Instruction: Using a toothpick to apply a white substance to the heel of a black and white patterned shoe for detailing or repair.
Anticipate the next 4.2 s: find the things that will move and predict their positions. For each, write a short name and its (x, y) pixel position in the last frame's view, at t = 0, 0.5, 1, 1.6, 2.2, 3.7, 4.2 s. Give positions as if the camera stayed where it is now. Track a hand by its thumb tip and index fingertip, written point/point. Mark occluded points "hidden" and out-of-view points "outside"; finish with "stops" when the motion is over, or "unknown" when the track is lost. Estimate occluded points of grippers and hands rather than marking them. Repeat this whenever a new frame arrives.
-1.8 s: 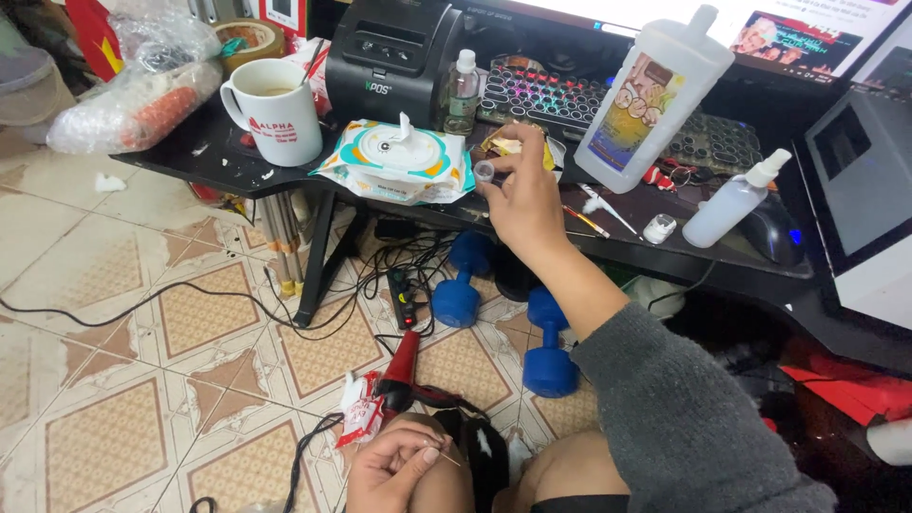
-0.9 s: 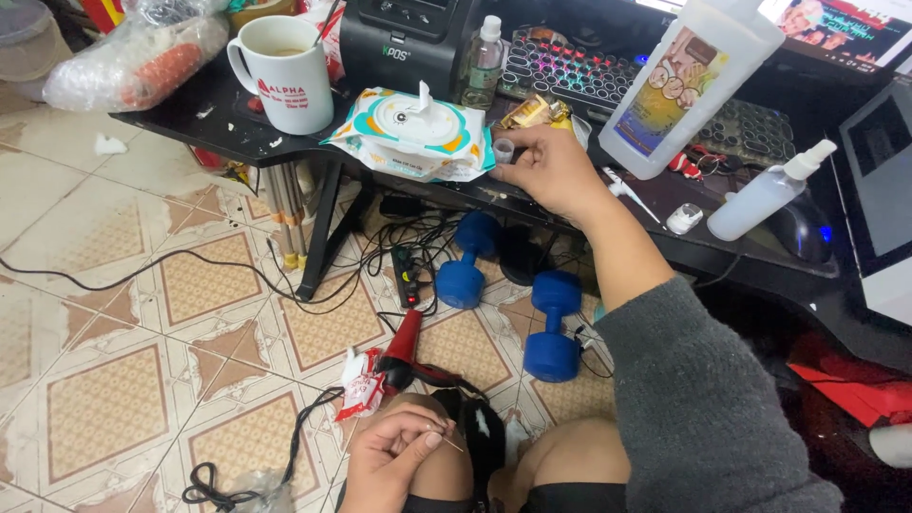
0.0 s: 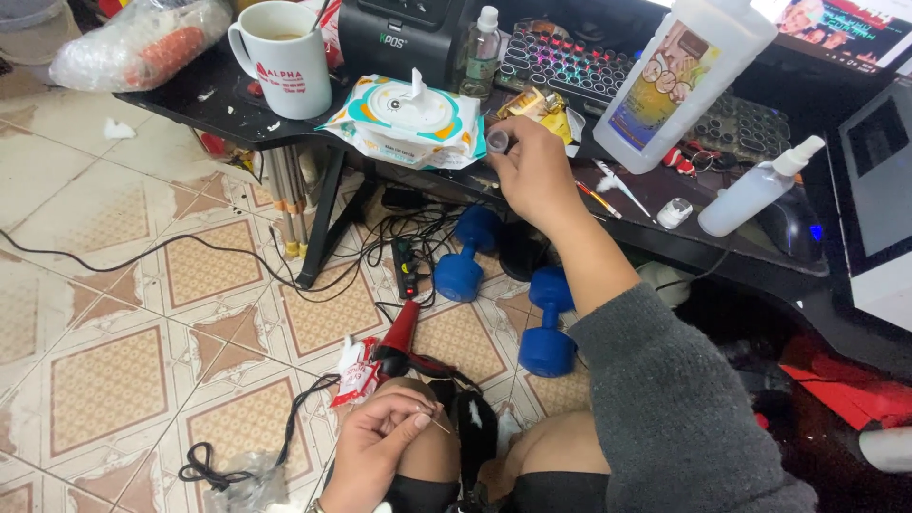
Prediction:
small clear plastic cap: (497, 141) (492, 141) (489, 143) (507, 136) (578, 291) (621, 474) (621, 474)
white-tipped wooden toothpick: (436, 422) (436, 424) (431, 424) (433, 422) (431, 420) outside outside
left hand: (427, 417)/(426, 419) (428, 418)/(427, 418) (424, 417)/(423, 417) (426, 417)/(424, 417) (422, 415)/(422, 411) outside outside
right hand: (492, 155)/(490, 138) (483, 161)/(485, 134) (481, 157)/(487, 148) (483, 139)/(483, 134) (558, 311)/(574, 271) outside outside

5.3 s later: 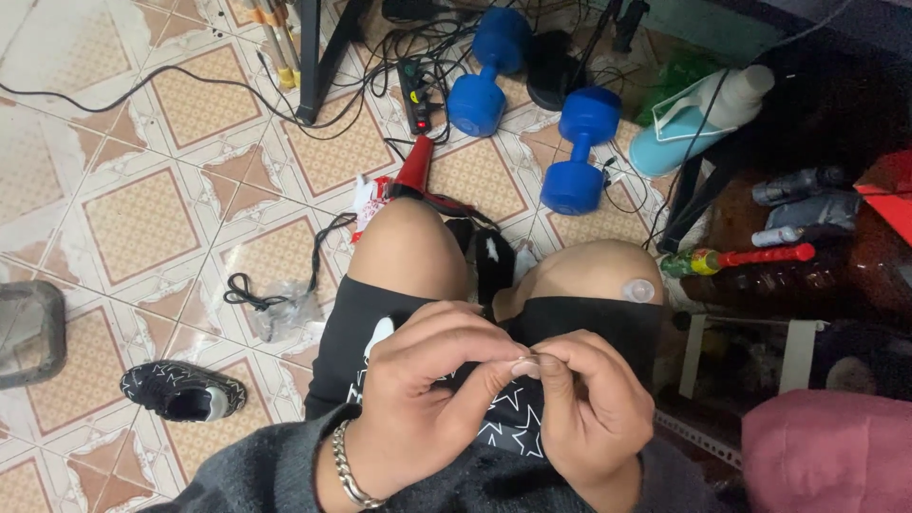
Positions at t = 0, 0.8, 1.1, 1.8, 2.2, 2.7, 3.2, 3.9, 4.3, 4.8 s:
white-tipped wooden toothpick: (539, 358) (528, 369) (531, 371) (528, 383) (531, 357) (566, 354) (704, 294) (666, 293) (672, 296) (703, 310)
black sneaker with white stars: (484, 413) (484, 413) (484, 413) (484, 413) (484, 413) (484, 413) (484, 413) (470, 398) (464, 398) (461, 392)
left hand: (525, 358)/(525, 361) (524, 366)/(526, 375) (529, 375)/(528, 368) (523, 379)/(522, 380) (516, 355)/(506, 356) (538, 369)/(527, 355) (444, 360)/(453, 337) (398, 462)/(412, 332) (380, 436)/(417, 329) (407, 443)/(408, 321)
right hand: (548, 348)/(536, 355) (536, 362)/(529, 391) (533, 365)/(527, 391) (528, 375)/(531, 407) (532, 374)/(516, 366) (567, 361)/(557, 351) (708, 293)/(700, 291) (658, 288)/(653, 287) (673, 291)/(667, 293) (712, 311)/(702, 323)

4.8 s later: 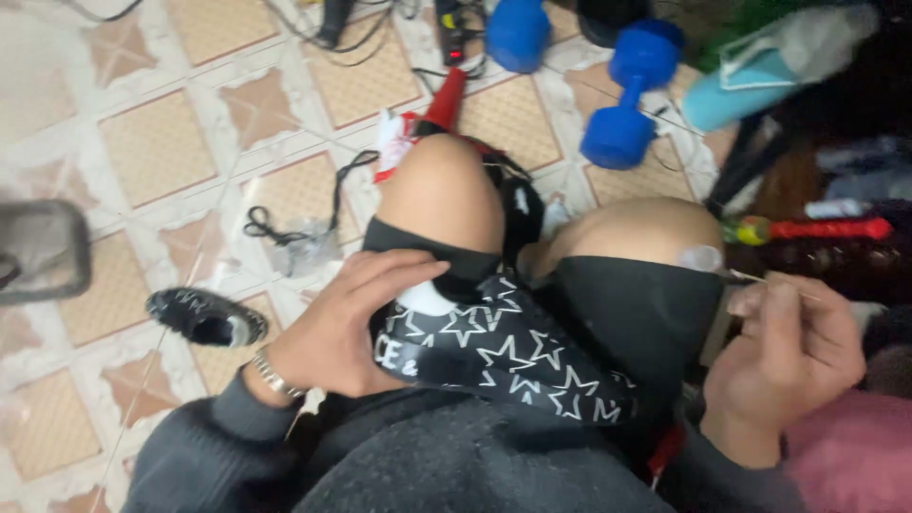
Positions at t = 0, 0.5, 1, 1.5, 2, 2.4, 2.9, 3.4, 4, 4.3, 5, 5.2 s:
white-tipped wooden toothpick: (770, 282) (638, 326) (569, 356) (559, 336) (559, 346) (555, 346) (555, 346) (560, 343) stops
black sneaker with white stars: (492, 346) (445, 328) (486, 288) (494, 284) (499, 294) stops
left hand: (431, 392)/(441, 269) (425, 403)/(413, 297) (490, 341)/(460, 270) (505, 328)/(480, 265) (503, 339)/(506, 284) (500, 342)/(508, 284) (501, 341)/(509, 283) stops
right hand: (781, 284)/(765, 296) (642, 334)/(626, 327) (573, 358)/(560, 359) (561, 335)/(551, 334) (558, 341)/(548, 347) (554, 339)/(544, 347) (551, 342)/(542, 351) (555, 337)/(549, 344) stops

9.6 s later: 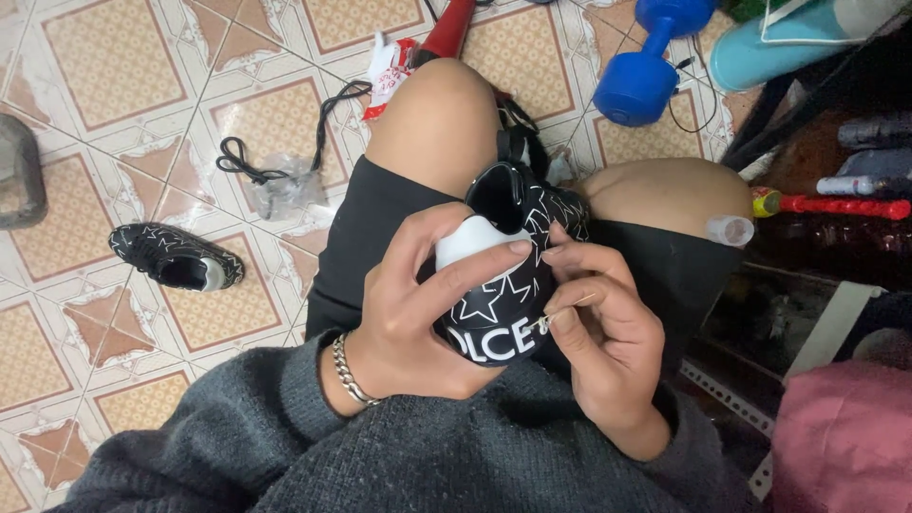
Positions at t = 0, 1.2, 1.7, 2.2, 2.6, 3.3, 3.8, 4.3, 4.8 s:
white-tipped wooden toothpick: (560, 311) (562, 310) (604, 300) (681, 330) (711, 310) stops
black sneaker with white stars: (507, 264) (509, 264) (513, 261) (613, 233) (651, 227) stops
left hand: (506, 311)/(519, 250) (511, 311)/(522, 251) (532, 308)/(524, 232) (656, 276)/(630, 165) (685, 271)/(683, 150) (673, 264)/(676, 145) (672, 263)/(676, 145) (678, 266)/(675, 144) (673, 261)/(670, 142)
right hand: (559, 310)/(548, 316) (559, 308)/(548, 314) (608, 297)/(601, 294) (687, 321)/(669, 323) (722, 303)/(703, 302) (717, 300)/(690, 297) (723, 297)/(695, 294) (721, 304)/(694, 295) (721, 304)/(697, 295)

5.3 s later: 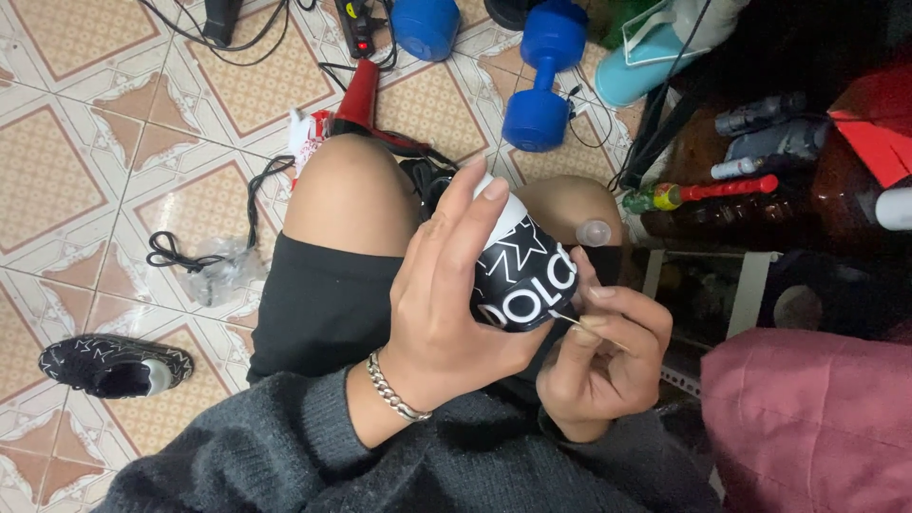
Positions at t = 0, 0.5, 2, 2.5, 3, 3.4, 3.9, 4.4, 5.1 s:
white-tipped wooden toothpick: (584, 326) (573, 321) (567, 338) (576, 328) (584, 304) (582, 302) (585, 303) (588, 300) (604, 309)
left hand: (557, 274)/(493, 190) (552, 266)/(492, 188) (558, 288)/(490, 198) (552, 271)/(484, 195) (544, 273)/(485, 195) (548, 276)/(481, 194) (547, 276)/(486, 196) (550, 277)/(487, 194) (556, 266)/(482, 173)
right hand: (594, 320)/(588, 319) (583, 321)/(582, 316) (570, 327)/(573, 332) (581, 324)/(580, 321) (585, 299)/(578, 297) (582, 296)/(572, 296) (582, 296)/(577, 297) (588, 295)/(582, 293) (606, 300)/(599, 301)

